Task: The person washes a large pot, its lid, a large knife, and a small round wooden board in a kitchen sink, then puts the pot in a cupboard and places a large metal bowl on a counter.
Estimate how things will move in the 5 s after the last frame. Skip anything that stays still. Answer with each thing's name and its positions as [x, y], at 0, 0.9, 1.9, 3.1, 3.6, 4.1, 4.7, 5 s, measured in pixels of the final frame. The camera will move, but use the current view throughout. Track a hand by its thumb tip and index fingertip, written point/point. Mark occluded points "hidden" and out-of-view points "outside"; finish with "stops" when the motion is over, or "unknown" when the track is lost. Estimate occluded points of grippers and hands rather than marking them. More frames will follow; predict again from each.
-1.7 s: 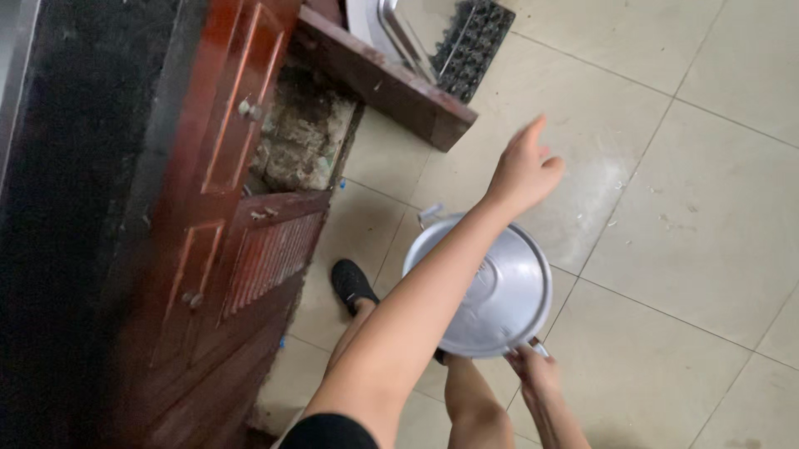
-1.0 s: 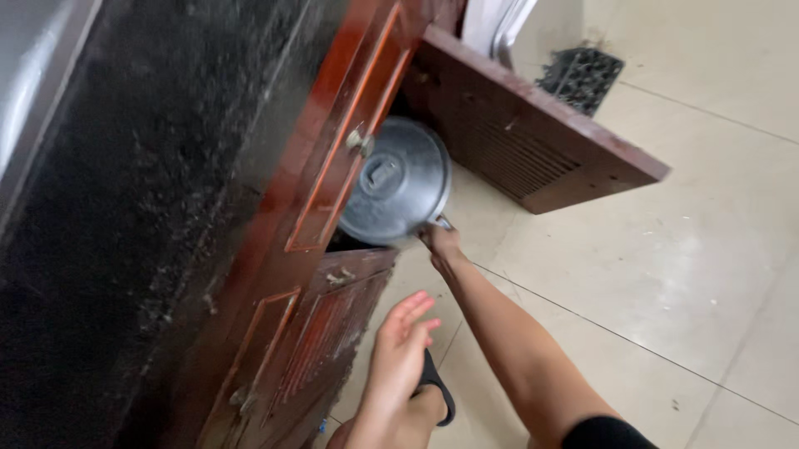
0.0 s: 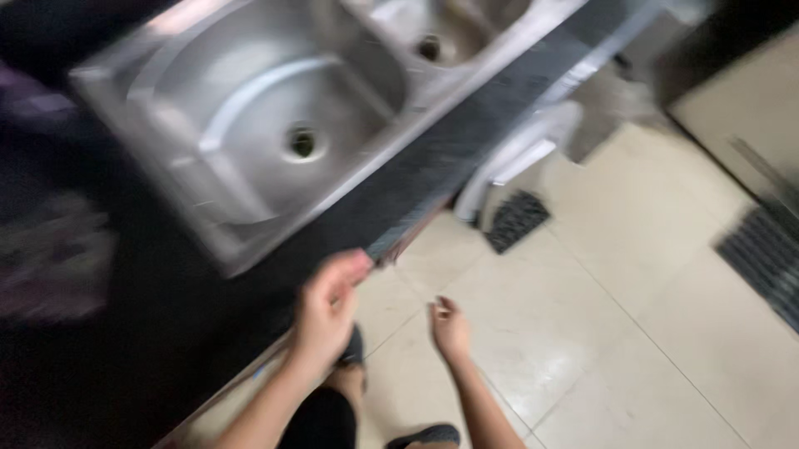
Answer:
dark multicoloured cloth: [50, 259] [425, 148] outside [365, 249] [262, 240] [289, 229] stops
large knife with wooden handle: hidden [164, 387] [164, 387] [164, 387] [164, 387] [150, 395] [247, 394] [312, 324]
left hand: [352, 285]/[363, 259] [465, 204]/[455, 161] [640, 18]/outside outside outside/[258, 440] [221, 443]/[217, 439] [283, 399]/[319, 385] [360, 336]/[362, 324]
right hand: [435, 306]/[442, 302] [584, 132]/[573, 127] [713, 57]/[698, 57] [362, 282]/[348, 249] [257, 265]/[247, 239] [215, 387]/[192, 352] [315, 408]/[296, 401] [387, 358]/[376, 340]

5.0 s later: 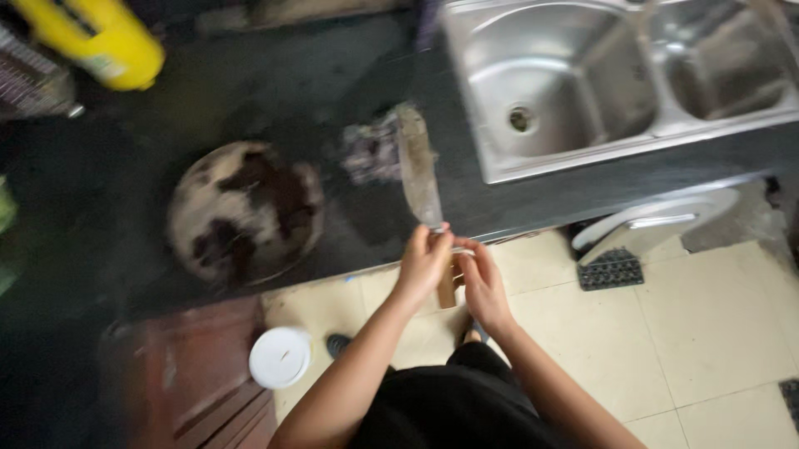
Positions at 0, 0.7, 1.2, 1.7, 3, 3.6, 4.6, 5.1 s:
large knife with wooden handle: [426, 202] [554, 117] [549, 51] [557, 5] [560, 15] [552, 41] [560, 26] [554, 33]
steel wool scourer: hidden outside outside outside outside [545, 9] outside [538, 5]
left hand: [449, 233]/[447, 229] [616, 117]/[597, 115] [601, 33]/[595, 39] outside [620, 6]/outside [615, 29]/[599, 31] [602, 2]/outside [602, 6]/[594, 7]
right hand: [467, 257]/[457, 243] [659, 130]/[645, 127] [656, 30]/[643, 29] outside outside outside outside outside

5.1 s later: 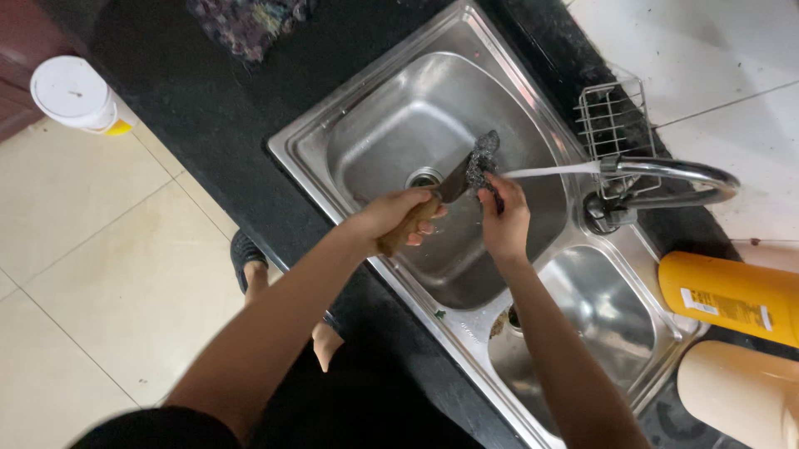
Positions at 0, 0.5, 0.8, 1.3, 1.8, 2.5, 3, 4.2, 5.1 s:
large knife with wooden handle: [444, 191] [476, 188] [490, 182] [496, 172] [504, 197] [429, 246] [227, 203] outside outside
steel wool scourer: [483, 162] [630, 103] [607, 127] stops
left hand: [424, 195]/[439, 195] [453, 190]/[466, 198] [473, 180]/[490, 187] [475, 205]/[479, 193] [483, 186]/[499, 197] [434, 240]/[437, 241] [276, 240]/[274, 212] outside outside
right hand: [488, 192]/[495, 179] [636, 140]/[653, 116] [528, 167]/[524, 158] [514, 188]/[512, 179] [584, 216]/[596, 210] [613, 220]/[595, 214] [399, 217]/[410, 208] outside outside

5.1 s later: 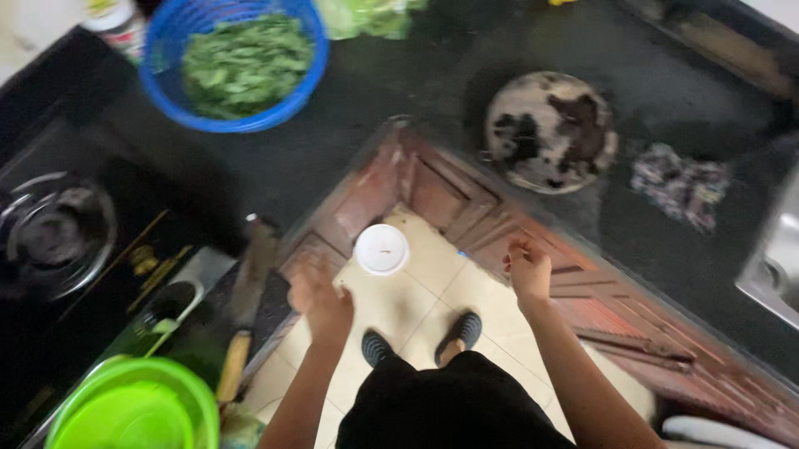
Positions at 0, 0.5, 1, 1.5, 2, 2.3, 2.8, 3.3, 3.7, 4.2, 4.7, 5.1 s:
dark multicoloured cloth: [680, 185] [680, 185] [680, 185] outside outside outside outside stops
round wooden chopping board: [551, 132] [551, 132] [556, 121] outside outside outside outside outside outside outside outside outside
left hand: [345, 288]/[323, 255] [463, 172]/[462, 172] [509, 152]/[510, 150] outside outside outside outside outside outside outside outside outside
right hand: [514, 246]/[510, 243] [649, 269]/[644, 265] [771, 346]/[765, 340] outside outside outside outside outside outside outside outside outside

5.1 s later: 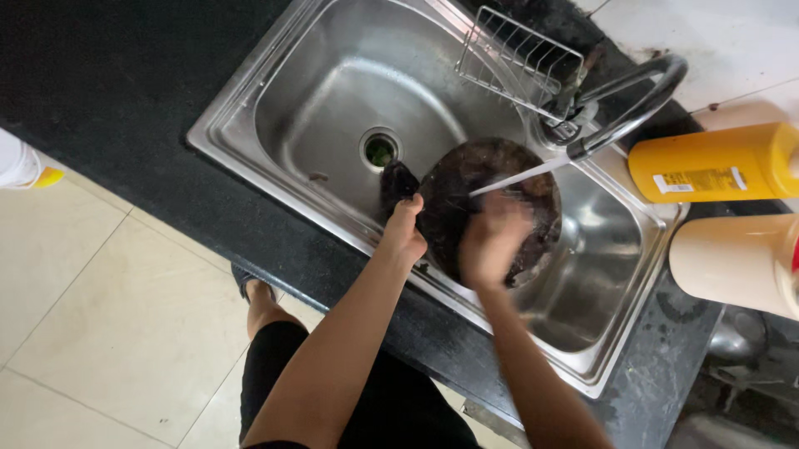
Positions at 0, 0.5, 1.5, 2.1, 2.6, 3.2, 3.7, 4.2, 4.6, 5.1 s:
round wooden chopping board: [488, 212] [498, 204] [505, 201] [502, 206] [500, 203] [498, 207] [497, 213] [502, 232] [511, 238] [601, 270]
steel wool scourer: [499, 203] [467, 156] [490, 143] [507, 148] [470, 176] [469, 194] [507, 216] [577, 224] [569, 278] [597, 310]
left hand: [419, 193]/[421, 189] [426, 193]/[431, 190] [433, 194]/[442, 190] [431, 200]/[435, 197] [433, 192]/[428, 194] [426, 202]/[425, 198] [422, 210]/[421, 209] [433, 204]/[438, 199] [466, 180]/[470, 185] [602, 195]/[598, 207]
right hand: [481, 207]/[488, 181] [453, 181]/[455, 159] [481, 156]/[483, 132] [496, 158]/[503, 143] [467, 209]/[469, 187] [462, 225]/[464, 203] [491, 245]/[494, 224] [571, 222]/[584, 217] [587, 272]/[567, 255] [631, 315]/[614, 281]

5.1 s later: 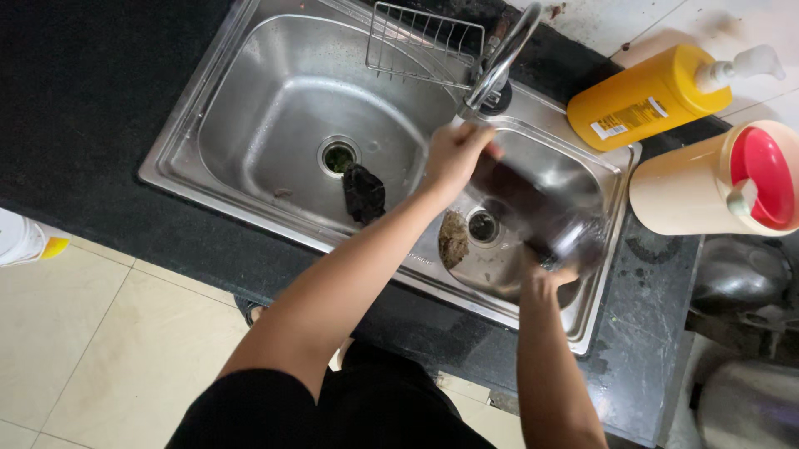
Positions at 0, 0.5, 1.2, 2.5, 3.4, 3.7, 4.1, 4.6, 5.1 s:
round wooden chopping board: [531, 207] [462, 203] [438, 190] [448, 189] [439, 201] [442, 201] [444, 196] [425, 192] [431, 196]
steel wool scourer: [556, 253] [552, 206] [485, 180] [416, 177] [471, 153] [409, 42] [407, 56] stops
left hand: [490, 131]/[495, 144] [388, 162]/[394, 181] [365, 166]/[368, 178] [376, 180]/[380, 183] [378, 183]/[379, 192] [390, 190]/[375, 194] [370, 183]/[382, 190] [366, 161]/[380, 168] [383, 174]/[395, 180]
right hand: [582, 248]/[562, 222] [573, 218]/[538, 197] [481, 191]/[488, 189] [412, 207]/[412, 180] [458, 157]/[459, 128] [413, 80]/[402, 40] [384, 174]/[385, 149] [510, 125]/[511, 122] [500, 112]/[497, 107]

